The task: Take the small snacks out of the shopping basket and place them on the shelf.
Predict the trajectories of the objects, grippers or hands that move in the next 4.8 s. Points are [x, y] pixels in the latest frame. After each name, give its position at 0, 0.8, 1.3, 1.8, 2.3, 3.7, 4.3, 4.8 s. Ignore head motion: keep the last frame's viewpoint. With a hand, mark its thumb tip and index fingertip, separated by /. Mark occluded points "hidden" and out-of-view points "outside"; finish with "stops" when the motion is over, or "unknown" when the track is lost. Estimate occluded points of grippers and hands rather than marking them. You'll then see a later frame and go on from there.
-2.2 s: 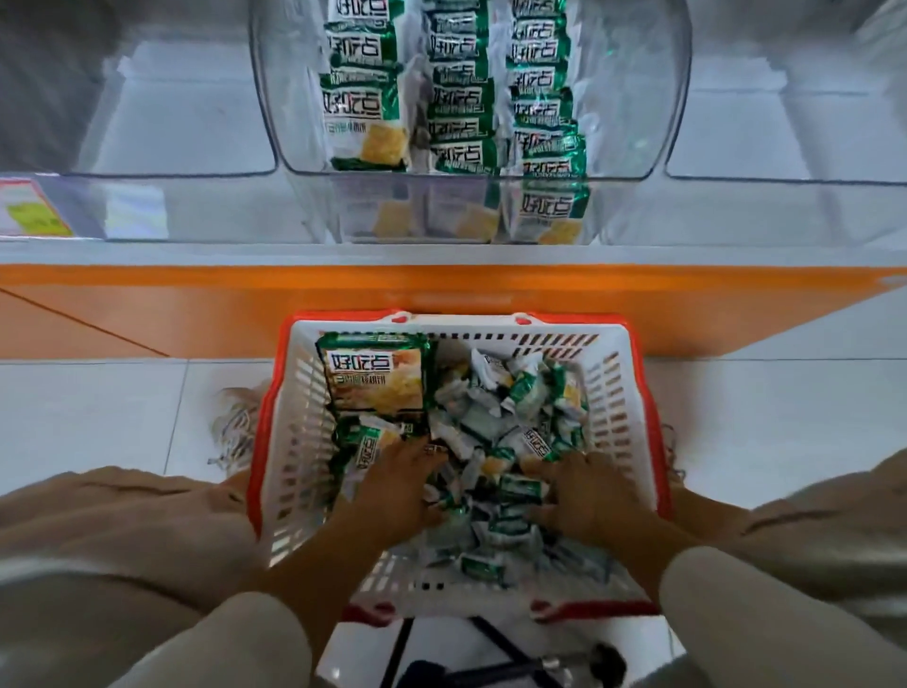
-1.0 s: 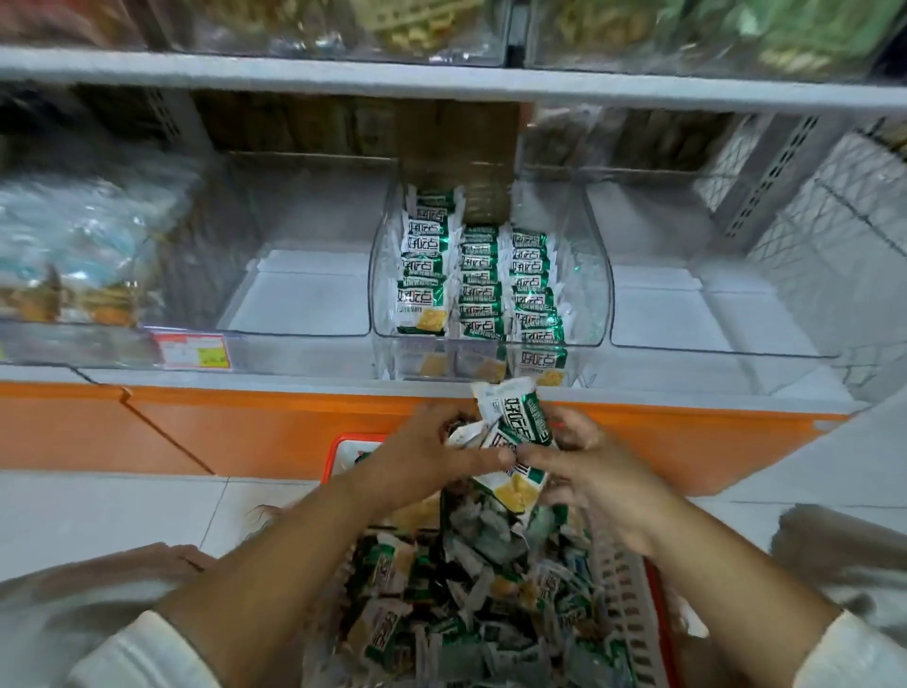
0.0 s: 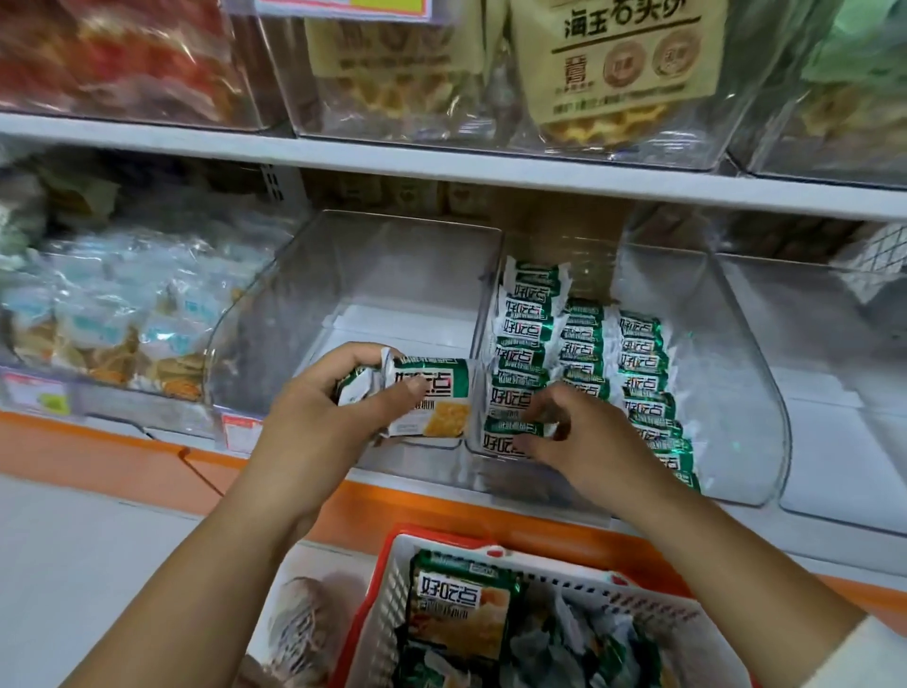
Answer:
small green-white cracker packet: [429, 397] [636, 420] [613, 287] [587, 297] [591, 288] stops
small green-white cracker packet: [360, 383] [536, 411] [468, 337] [479, 338] [577, 337] [585, 310] stops
left hand: [421, 380]/[413, 375] [525, 439]/[577, 350] [477, 349]/[468, 306] [480, 352]/[473, 309] [505, 344]/[488, 298] outside outside outside
right hand: [509, 434]/[521, 415] [642, 408]/[645, 371] [612, 276]/[632, 270] [591, 281]/[634, 269] [579, 340]/[586, 319] outside outside outside

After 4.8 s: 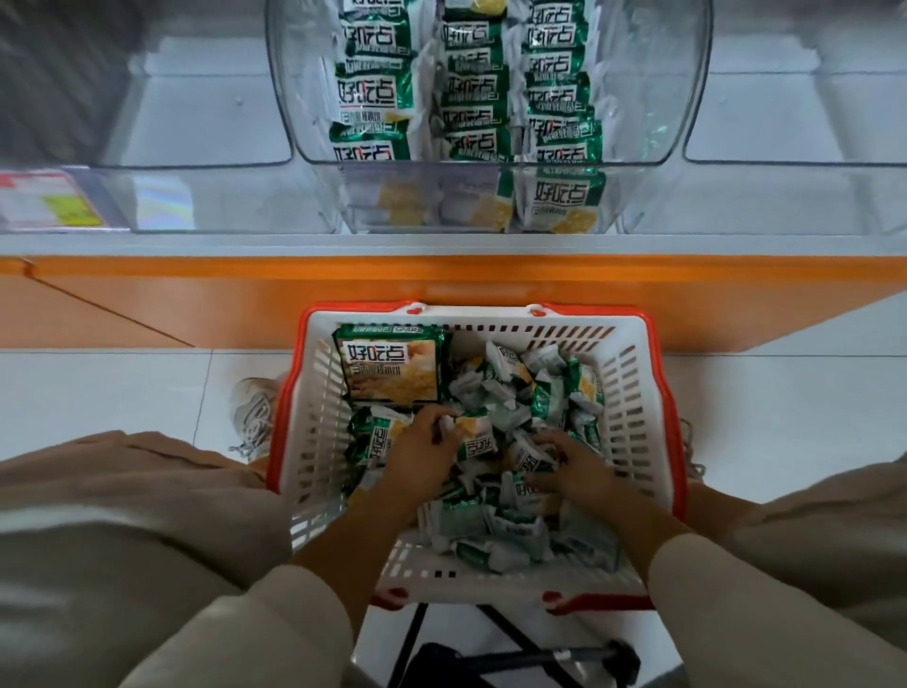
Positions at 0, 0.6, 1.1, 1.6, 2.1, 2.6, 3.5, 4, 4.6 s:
small green-white cracker packet: [533, 457] [522, 426] [544, 218] outside outside outside stops
small green-white cracker packet: [473, 434] [460, 379] [397, 132] outside outside outside [469, 5] outside outside
small green-white cracker packet: hidden [463, 341] [327, 80] outside outside outside outside [405, 15] outside
left hand: [458, 417]/[453, 416] [497, 374]/[474, 331] [418, 90]/[384, 62] outside outside outside outside [408, 26]/[428, 24] [351, 10]/outside
right hand: [523, 478]/[527, 439] [508, 395]/[506, 350] [547, 154]/[536, 156] outside outside [352, 27]/outside [486, 11]/outside [424, 78]/[450, 19] outside

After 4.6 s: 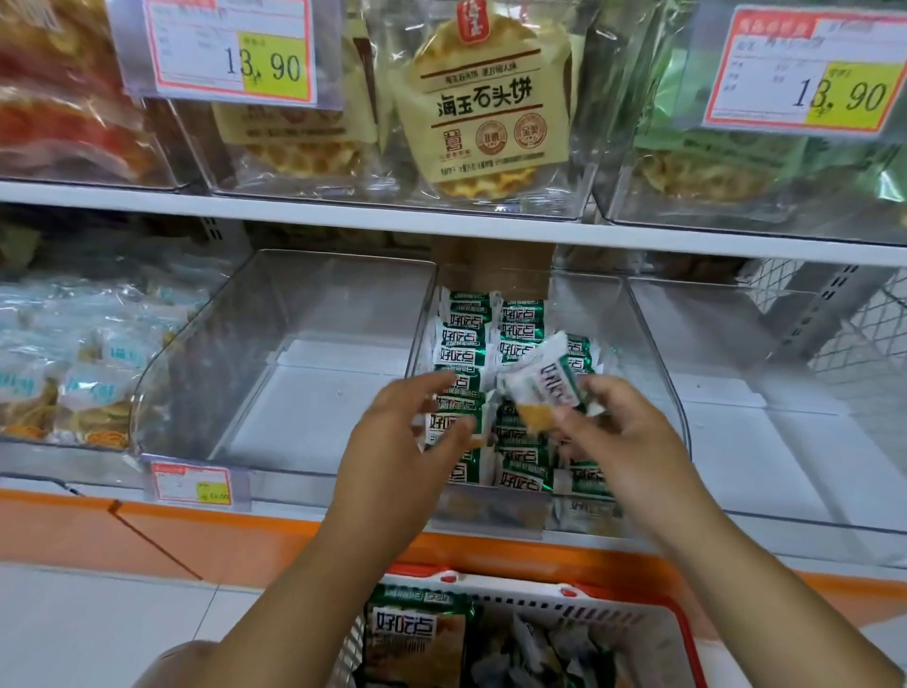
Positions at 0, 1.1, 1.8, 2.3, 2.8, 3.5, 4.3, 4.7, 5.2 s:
small green-white cracker packet: [546, 384] [519, 396] stops
small green-white cracker packet: hidden hidden hidden outside [562, 643] [576, 475] [538, 470] [554, 471] [551, 461]
small green-white cracker packet: hidden hidden hidden hidden outside [597, 561] [531, 545] [540, 543] [551, 511]
small green-white cracker packet: hidden hidden hidden hidden [484, 682] [511, 557] [453, 546] [452, 530] [435, 519]
small green-white cracker packet: hidden hidden hidden hidden [488, 611] [494, 491] [449, 491] [444, 481] [426, 464]
left hand: [466, 413]/[457, 371] [431, 483]/[436, 433] outside outside [507, 647]/[479, 598] [562, 563]/[473, 455] [518, 528]/[462, 465] [495, 517]/[452, 466] [479, 502]/[433, 444]
right hand: [554, 404]/[559, 379] [598, 453]/[603, 413] outside outside [575, 681]/[569, 643] [581, 468]/[600, 471] [522, 538]/[525, 469] [496, 605]/[528, 493] [557, 514]/[553, 484]

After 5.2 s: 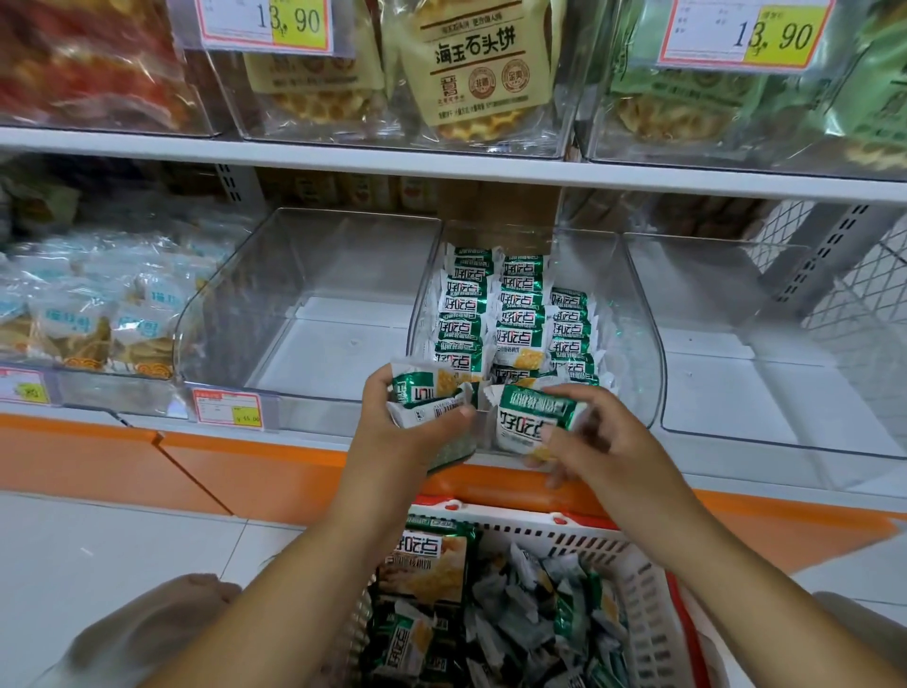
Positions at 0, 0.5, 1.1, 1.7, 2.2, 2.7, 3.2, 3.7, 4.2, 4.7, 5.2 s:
small green-white cracker packet: [539, 383] [541, 395] [560, 364] [521, 356] [514, 362] [517, 363] [498, 363] [498, 363] [498, 363] [516, 393] [510, 401]
small green-white cracker packet: [536, 420] [470, 410] [422, 378] [422, 376] [439, 379] [462, 376] [556, 357] [522, 364] stops
small green-white cracker packet: [437, 428] [396, 419] [351, 386] [351, 380] [368, 380] [390, 374] [404, 377] [394, 376] [394, 380] [405, 377] [427, 382]
small green-white cracker packet: [429, 383] [404, 372] [355, 347] [355, 345] [372, 347] [394, 340] [395, 340] [386, 339] [384, 342] [398, 340] [420, 345]
left hand: [474, 413]/[436, 369] [461, 414]/[414, 356] [406, 365]/[355, 325] [404, 367]/[356, 324] [428, 366]/[376, 326] [452, 367]/[397, 325] [457, 369]/[402, 326] [437, 360]/[391, 323] [433, 366]/[392, 328] [444, 369]/[403, 325] [465, 376]/[424, 331]
right hand: [540, 422]/[538, 399] [580, 359]/[568, 355] [549, 361]/[544, 334] [529, 366]/[526, 335] [518, 371]/[518, 348] [526, 343]/[521, 322] [552, 360]/[573, 335] [530, 357]/[541, 342] [530, 361]/[524, 346] [533, 390]/[534, 377] [521, 371]/[515, 361]

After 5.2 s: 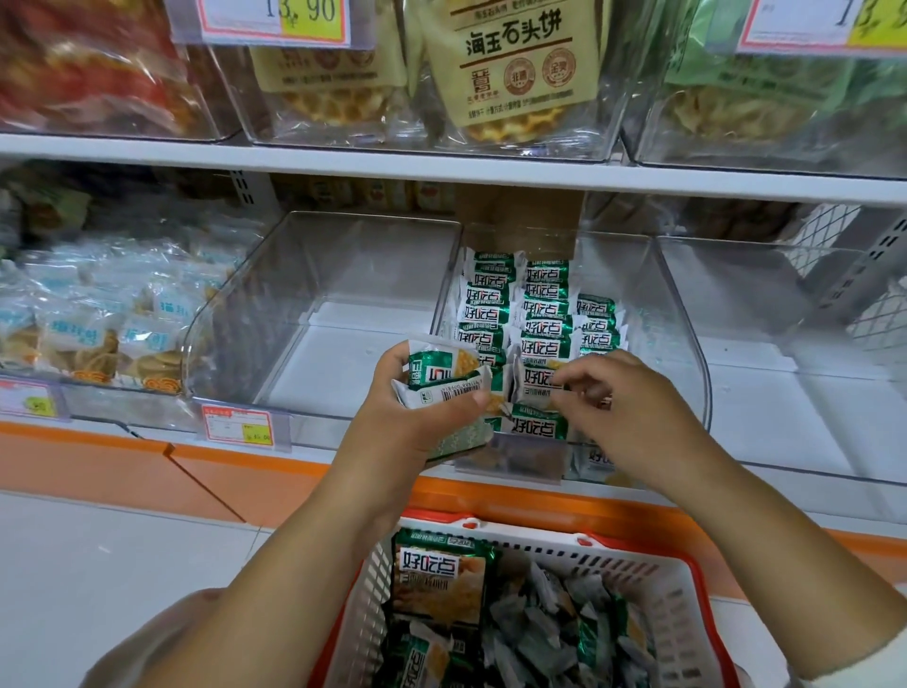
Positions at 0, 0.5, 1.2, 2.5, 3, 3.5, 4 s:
small green-white cracker packet: [449, 406] [565, 436] [577, 418] [596, 391] [620, 271] [602, 288] [602, 289]
small green-white cracker packet: [442, 365] [526, 385] [486, 377] [506, 365] [490, 336] [491, 329] [511, 332]
left hand: [493, 402]/[446, 347] [573, 418]/[522, 357] [542, 400]/[497, 359] [558, 379]/[512, 335] [497, 348]/[495, 324] [486, 326]/[496, 309] [497, 335]/[504, 318]
right hand: [551, 392]/[544, 381] [552, 459]/[595, 400] [590, 432]/[570, 402] [575, 403]/[585, 374] [621, 283]/[614, 252] [605, 280]/[592, 269] [602, 269]/[601, 250]

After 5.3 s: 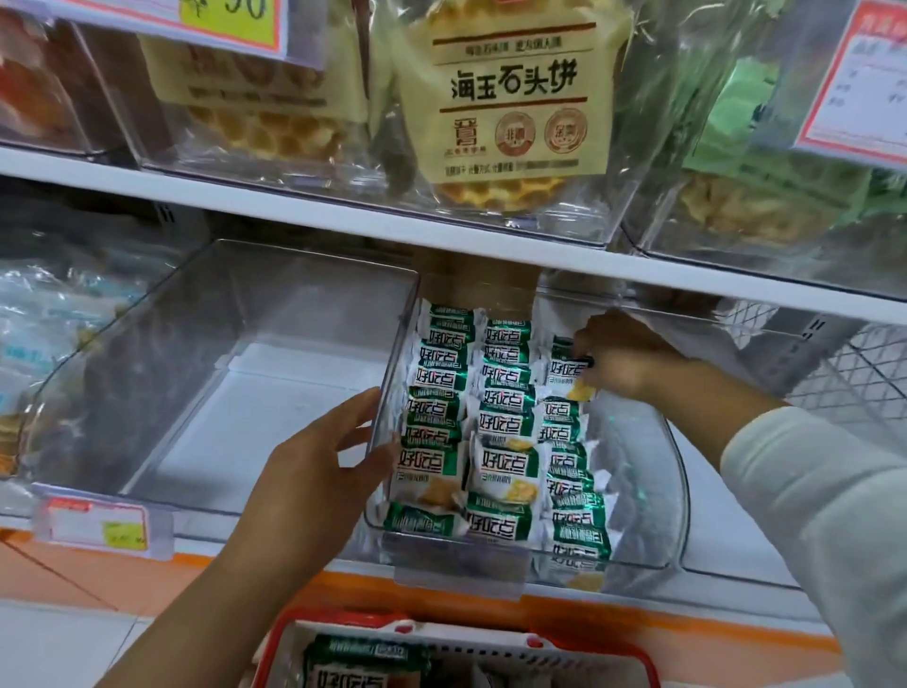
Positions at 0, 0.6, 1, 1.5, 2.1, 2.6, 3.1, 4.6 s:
small green-white cracker packet: hidden hidden hidden outside outside outside [664, 634] [577, 394]
bunch of green-white cracker packets: hidden hidden hidden outside outside outside [481, 547] [466, 440]
left hand: [392, 433]/[398, 381] [391, 436]/[394, 381] outside/[455, 652] outside outside outside/[505, 674] [519, 588]/[480, 514] [497, 464]/[465, 412]
right hand: [581, 370]/[574, 350] [566, 370]/[556, 318] [618, 612]/[613, 573] outside outside outside [673, 676]/[638, 556] [543, 424]/[535, 384]

